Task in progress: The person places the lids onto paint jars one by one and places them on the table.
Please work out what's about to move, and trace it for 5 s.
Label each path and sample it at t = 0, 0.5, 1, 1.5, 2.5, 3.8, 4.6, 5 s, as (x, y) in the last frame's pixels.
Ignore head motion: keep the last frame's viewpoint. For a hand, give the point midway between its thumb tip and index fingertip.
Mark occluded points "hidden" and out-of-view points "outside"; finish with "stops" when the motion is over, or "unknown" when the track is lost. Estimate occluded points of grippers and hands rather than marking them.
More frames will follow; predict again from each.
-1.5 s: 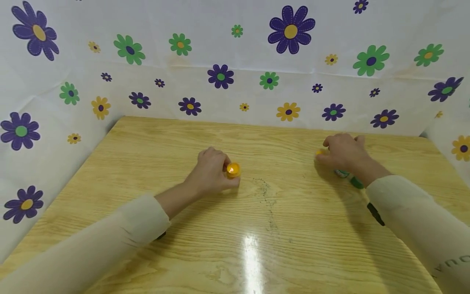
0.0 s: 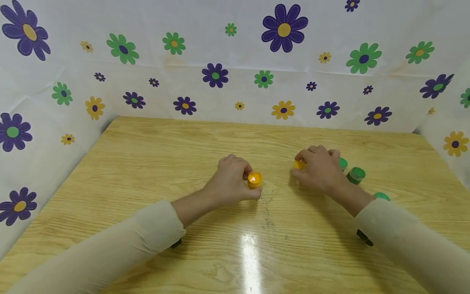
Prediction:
small yellow paint jar: (254, 180) (256, 181) (266, 189) (268, 194) stops
yellow jar lid: (299, 164) (287, 176) (288, 175) (278, 185) (276, 191) stops
left hand: (246, 184) (248, 184) (257, 193) (260, 197) (262, 195) (263, 194) (263, 193) (261, 191)
right hand: (285, 164) (274, 176) (273, 175) (266, 183) (263, 188) (264, 185) (266, 188) (266, 189)

